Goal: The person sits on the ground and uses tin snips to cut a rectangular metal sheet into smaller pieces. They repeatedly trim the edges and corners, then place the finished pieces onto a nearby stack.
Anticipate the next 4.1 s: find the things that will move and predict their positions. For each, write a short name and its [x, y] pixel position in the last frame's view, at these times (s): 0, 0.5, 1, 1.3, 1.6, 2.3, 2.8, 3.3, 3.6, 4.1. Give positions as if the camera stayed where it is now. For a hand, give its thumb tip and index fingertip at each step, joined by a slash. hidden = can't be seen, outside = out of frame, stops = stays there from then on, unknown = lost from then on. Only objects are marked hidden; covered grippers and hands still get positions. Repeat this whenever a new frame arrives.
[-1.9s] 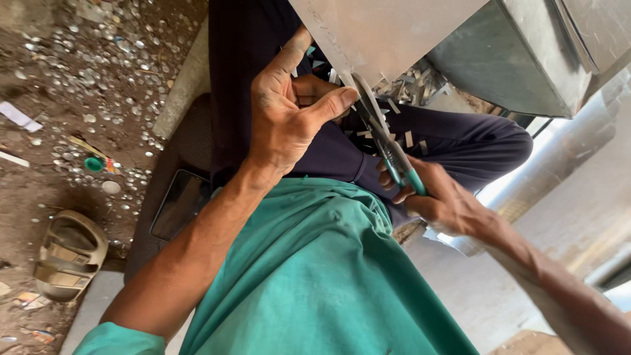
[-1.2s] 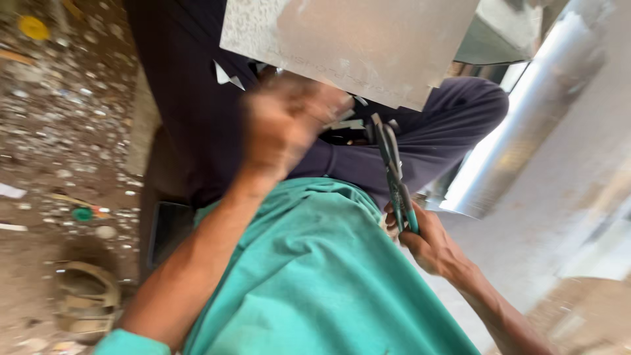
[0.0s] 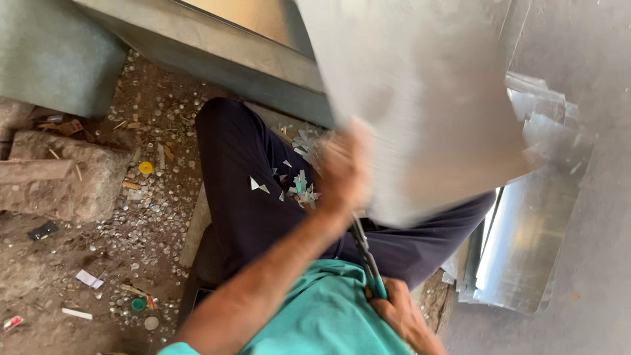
tin snips with teal handles: [367, 256] [384, 255] [362, 215] [372, 206] [385, 236] [418, 264] [412, 262] [412, 274] [441, 266] [436, 254]
mottled metal sheet with white patches: [414, 104] [411, 101] [383, 122] [378, 119] [396, 119] [456, 186] [446, 204] [450, 204] [388, 158] [391, 166]
left hand: [371, 121]/[372, 145] [297, 158]/[305, 159] [295, 194]/[287, 187] [287, 191]/[273, 185] [286, 86]/[279, 126] [393, 195]/[395, 198] [419, 212]/[420, 211] [424, 161]/[417, 171] [449, 197]/[449, 195] [453, 208]/[452, 203]
right hand: [373, 300]/[371, 296] [396, 301]/[387, 299] [400, 251]/[379, 242] [409, 226]/[406, 228] [418, 270]/[416, 273] [413, 321]/[396, 296] [404, 305]/[397, 295] [411, 317]/[406, 316] [420, 313]/[412, 288] [418, 300]/[412, 290]

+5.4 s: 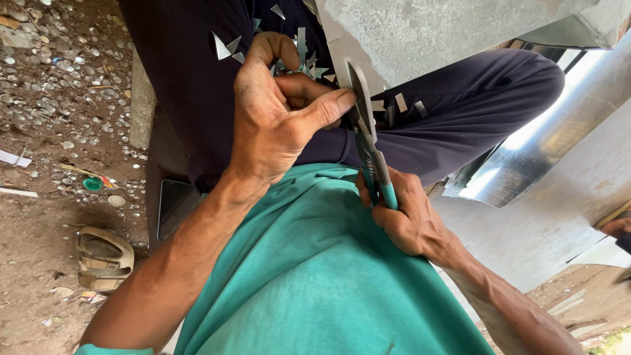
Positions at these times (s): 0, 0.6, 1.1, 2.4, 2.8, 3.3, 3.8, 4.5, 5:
tin snips with teal handles: [368, 138] [368, 129] [364, 131] [388, 169] [386, 167] [394, 164] [400, 164] [392, 169] [367, 138]
mottled metal sheet with white patches: [434, 35] [432, 12] [464, 27] hidden hidden hidden hidden hidden hidden
small metal offcut strip: hidden hidden [344, 69] [373, 48] [418, 130] [453, 80] [458, 103] [433, 91] [442, 101]
left hand: [344, 96]/[301, 64] [349, 98]/[319, 63] [350, 98]/[338, 62] [377, 58]/[380, 47] [401, 135]/[421, 122] [453, 94]/[449, 76] [443, 115]/[448, 103] [428, 97]/[432, 92] [444, 116]/[443, 101]
right hand: [381, 212]/[365, 190] [375, 193]/[372, 191] [377, 196]/[378, 198] [382, 223]/[375, 220] [379, 220]/[371, 215] [379, 217]/[376, 214] [380, 216]/[377, 212] [379, 206]/[376, 203] [350, 175]/[350, 169]

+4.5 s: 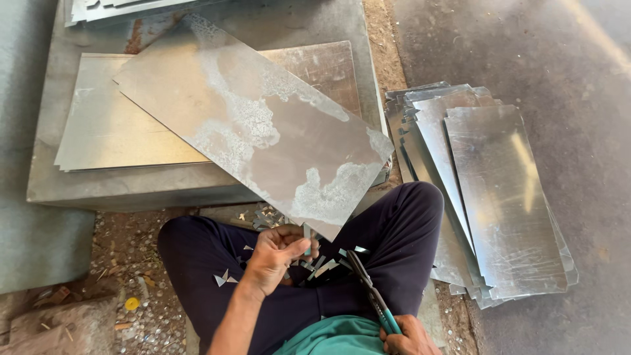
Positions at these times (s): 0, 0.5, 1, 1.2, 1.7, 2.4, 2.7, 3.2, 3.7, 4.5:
tin snips with teal handles: [376, 296] [370, 289] [370, 297] [369, 286] [397, 285] [391, 268] [392, 264] [392, 263] [374, 266] [382, 286]
mottled metal sheet with white patches: [256, 123] [256, 123] [256, 123] [256, 123] [297, 177] [332, 178] [335, 184] [320, 188] [303, 181] [296, 175]
left hand: [307, 243]/[309, 240] [302, 247]/[303, 242] [305, 248]/[304, 249] [299, 232]/[303, 231] [374, 224]/[372, 221] [391, 224]/[387, 217] [393, 224]/[388, 220] [390, 224]/[385, 225] [361, 223]/[354, 216] [369, 224]/[362, 225]
right hand: [388, 333]/[384, 331] [378, 328]/[375, 322] [373, 323]/[371, 318] [385, 331]/[379, 327] [386, 343]/[374, 310] [383, 321]/[371, 292] [383, 311]/[373, 288] [378, 315]/[369, 303] [370, 320]/[361, 293] [387, 336]/[383, 333]

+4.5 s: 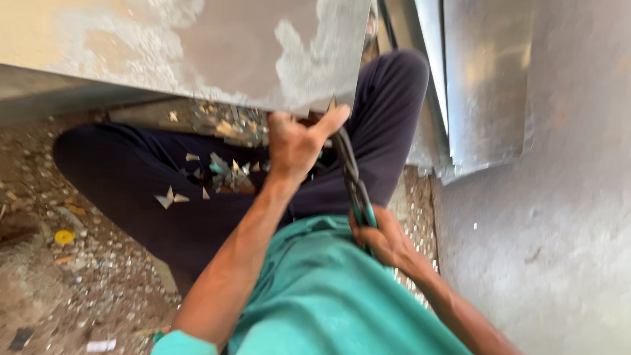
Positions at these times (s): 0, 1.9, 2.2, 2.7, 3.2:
tin snips with teal handles: [354, 182] [350, 206] [352, 204] [349, 189] [341, 169]
shiny scratched metal sheet: outside outside outside outside [23, 67]
left hand: [339, 114]/[329, 115] outside outside outside outside
right hand: [361, 234]/[355, 230] [372, 244]/[372, 240] [377, 239]/[377, 232] [372, 224]/[372, 217] [361, 211]/[362, 211]

